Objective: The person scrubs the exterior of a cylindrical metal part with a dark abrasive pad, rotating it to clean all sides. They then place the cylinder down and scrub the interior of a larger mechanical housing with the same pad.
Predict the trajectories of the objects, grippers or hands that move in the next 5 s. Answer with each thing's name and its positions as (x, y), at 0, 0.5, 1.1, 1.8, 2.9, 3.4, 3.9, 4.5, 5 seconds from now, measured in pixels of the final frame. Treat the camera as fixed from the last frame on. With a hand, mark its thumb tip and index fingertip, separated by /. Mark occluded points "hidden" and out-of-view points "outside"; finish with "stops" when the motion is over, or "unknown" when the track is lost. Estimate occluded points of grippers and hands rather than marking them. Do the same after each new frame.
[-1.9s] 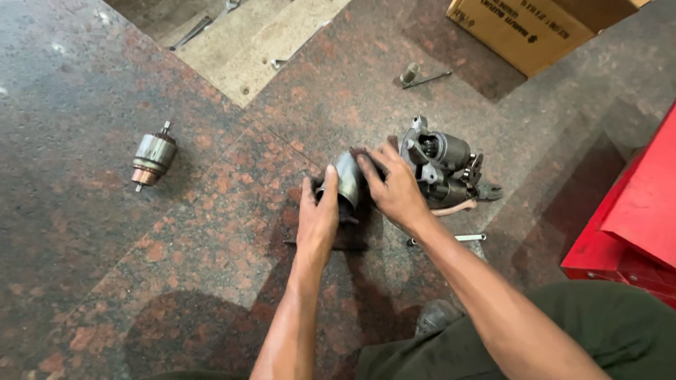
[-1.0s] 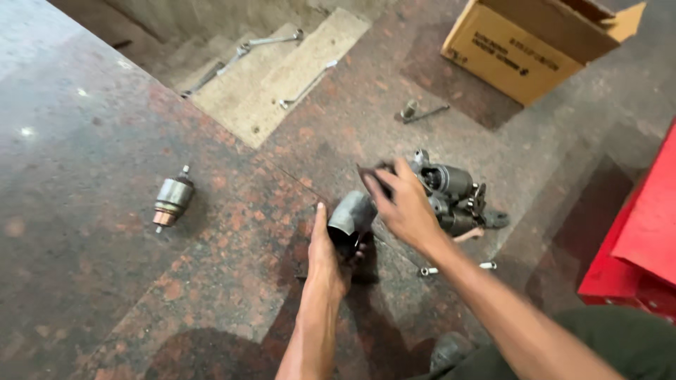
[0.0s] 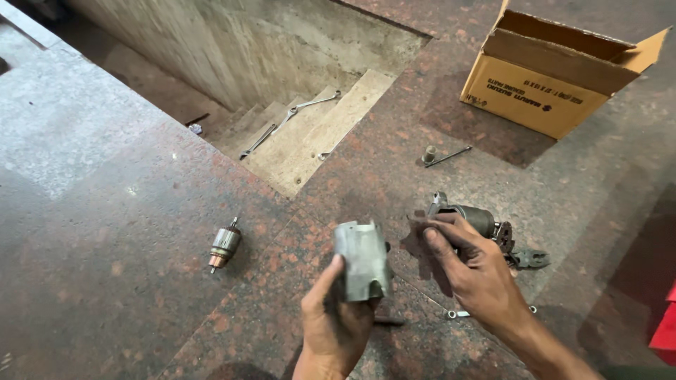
hollow steel cylinder (motor yoke): (362, 261) (350, 263) (349, 257) (370, 260) (375, 276) (363, 270) (365, 275) (363, 282) (372, 309)
dark abrasive pad: (429, 236) (365, 274) (357, 260) (390, 252) (412, 247) (396, 264) (401, 273) (391, 281) (414, 296)
left hand: (334, 257)/(359, 238) (301, 247)/(356, 239) (320, 241)/(356, 242) (319, 232)/(375, 231) (380, 276)/(385, 245) (369, 258)/(363, 233) (363, 245)/(360, 250) (346, 252)/(351, 252) (356, 267)/(358, 275)
right hand: (427, 235)/(410, 228) (350, 293)/(359, 283) (345, 303)/(352, 253) (348, 279)/(374, 224) (437, 304)/(392, 255) (418, 273)/(389, 216) (400, 312)/(386, 263) (393, 338)/(387, 316) (414, 348)/(372, 331)

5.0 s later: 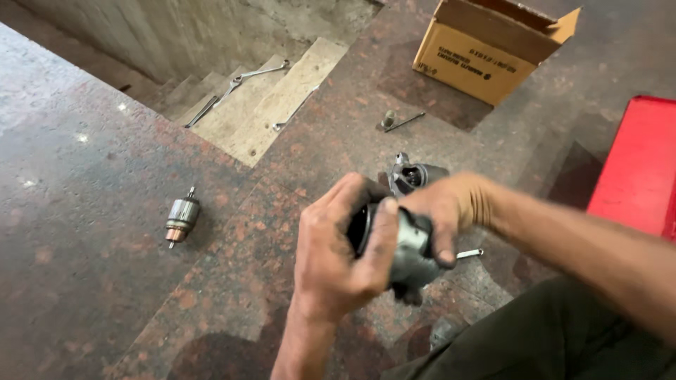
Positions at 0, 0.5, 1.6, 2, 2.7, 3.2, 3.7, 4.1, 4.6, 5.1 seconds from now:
hollow steel cylinder (motor yoke): (395, 243) (373, 228) (341, 207) (362, 220) (344, 216) (341, 218) (349, 224) (342, 221) (336, 210) (338, 207)
dark abrasive pad: (423, 234) (394, 233) (357, 208) (391, 215) (350, 196) (351, 209) (344, 231) (352, 215) (343, 193) (343, 212)
left hand: (381, 203)/(376, 214) (356, 188)/(357, 204) (317, 180)/(327, 191) (335, 191)/(336, 193) (310, 202)/(313, 206) (316, 207)/(316, 211) (315, 216)/(325, 226) (315, 218)/(329, 231) (322, 203)/(319, 206) (310, 207)/(317, 213)
right hand: (432, 277)/(378, 274) (391, 281)/(378, 195) (370, 217)/(357, 181) (390, 258)/(371, 234) (369, 232)/(343, 187) (361, 221)/(350, 194) (357, 246)/(349, 222) (362, 232)/(357, 210) (347, 201)/(341, 179) (352, 227)/(344, 203)

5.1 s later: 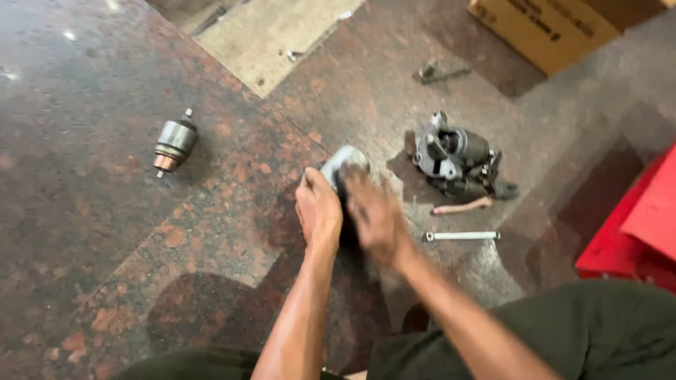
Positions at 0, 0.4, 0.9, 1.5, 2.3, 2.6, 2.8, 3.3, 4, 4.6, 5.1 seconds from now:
hollow steel cylinder (motor yoke): (341, 173) (343, 177) (335, 180) (335, 177) (345, 172) (342, 174) (345, 175) (346, 178) (345, 184) (354, 183) (350, 176)
dark abrasive pad: (346, 179) (355, 163) (346, 174) (349, 168) (369, 170) (355, 167) (355, 160) (356, 162) (356, 166) (349, 190) (345, 187)
left hand: (311, 169)/(316, 176) (315, 178)/(321, 185) (308, 178)/(322, 190) (308, 182)/(332, 192) (356, 185)/(323, 160) (351, 198)/(325, 157) (347, 208)/(325, 166) (343, 210)/(330, 163) (346, 201)/(325, 185) (343, 198)/(330, 181) (347, 191)/(326, 178)
right hand: (355, 198)/(349, 170) (358, 195)/(354, 174) (356, 186)/(352, 163) (356, 185)/(352, 158) (375, 173)/(365, 151) (358, 190)/(352, 165) (363, 186)/(357, 164) (365, 192)/(358, 170) (358, 187)/(350, 161) (365, 205)/(359, 174) (358, 204)/(353, 176)

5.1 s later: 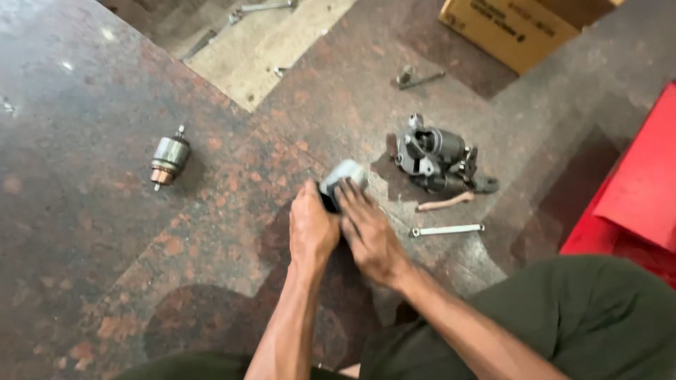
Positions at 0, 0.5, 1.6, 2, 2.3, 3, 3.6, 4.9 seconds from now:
dark abrasive pad: (338, 194) (342, 200) (359, 181) (362, 161) (357, 167) (358, 168) (358, 170) (359, 161)
left hand: (340, 197)/(319, 186) (341, 213)/(326, 188) (353, 217)/(326, 194) (341, 211)/(325, 170) (355, 201)/(317, 180) (347, 198)/(326, 182) (355, 207)/(328, 189) (353, 202)/(322, 162)
right hand: (351, 209)/(345, 183) (356, 214)/(349, 190) (361, 186)/(357, 168) (373, 176)/(366, 157) (363, 181)/(359, 156) (354, 192)/(347, 175) (366, 188)/(357, 165) (367, 174)/(361, 153)

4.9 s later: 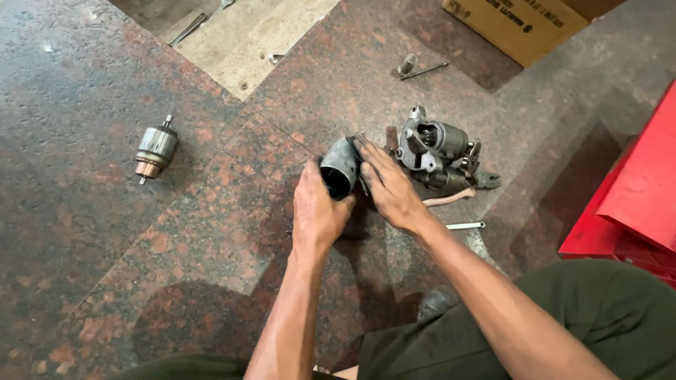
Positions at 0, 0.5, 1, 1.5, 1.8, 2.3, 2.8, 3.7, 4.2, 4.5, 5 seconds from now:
hollow steel cylinder (motor yoke): (341, 169) (338, 170) (334, 163) (284, 143) (208, 155) (221, 168) stops
dark abrasive pad: (357, 151) (349, 151) (371, 144) (382, 220) (377, 230) (517, 112) (579, 94) (611, 92) (603, 96) (631, 87) (511, 134)
round perforated brush holder plate: (472, 156) (472, 156) (472, 156) (472, 156) (472, 156) (472, 156) (472, 156) (472, 156) (472, 156) (471, 120) (547, 138)
grey starter motor housing with solenoid: (434, 150) (434, 150) (434, 150) (434, 150) (434, 150) (434, 150) (417, 149) (331, 141) stops
left hand: (350, 194)/(317, 152) (346, 192)/(316, 157) (343, 193)/(310, 167) (298, 156)/(272, 140) (236, 168)/(172, 147) (375, 204)/(367, 182) (416, 166)/(433, 122) (413, 157)/(400, 106) (405, 149)/(436, 110) (438, 143)/(442, 114) (401, 124)/(441, 116)
right hand: (365, 165)/(359, 143) (362, 160)/(353, 144) (390, 153)/(379, 141) (404, 238)/(388, 215) (388, 241)/(383, 231) (533, 126)/(517, 151) (600, 96)/(578, 121) (648, 84)/(606, 81) (639, 97)/(598, 80) outside/(618, 71) (534, 140)/(500, 134)

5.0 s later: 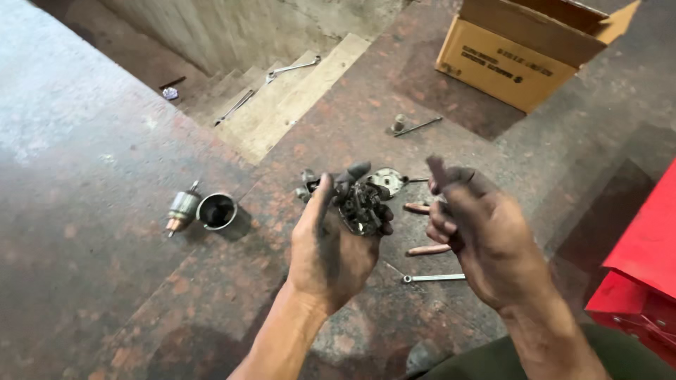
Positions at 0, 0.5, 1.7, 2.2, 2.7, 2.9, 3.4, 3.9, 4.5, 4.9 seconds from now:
dark abrasive pad: (440, 179) (381, 217) (343, 211) (299, 216) (302, 218) (289, 244) (335, 243) (301, 270) (305, 252) (311, 232)
round perforated brush holder plate: (361, 207) (258, 254) (175, 291) (126, 316) (151, 299) (148, 291) (149, 296) (185, 281) (135, 312) (145, 307)
left hand: (327, 177)/(369, 167) (321, 205)/(334, 201) (218, 192)/(296, 187) (196, 206)/(271, 206) (214, 211)/(261, 201) (207, 205)/(267, 196) (210, 200)/(271, 195) (207, 206)/(245, 168) (203, 199)/(276, 172) (208, 199)/(278, 175)
right hand: (456, 187)/(436, 179) (374, 235)/(376, 219) (344, 220)/(351, 210) (296, 231)/(308, 243) (296, 236)/(317, 242) (284, 258)/(301, 257) (327, 250)/(341, 237) (333, 280)/(290, 248) (335, 285)/(294, 257) (341, 277)/(294, 245)

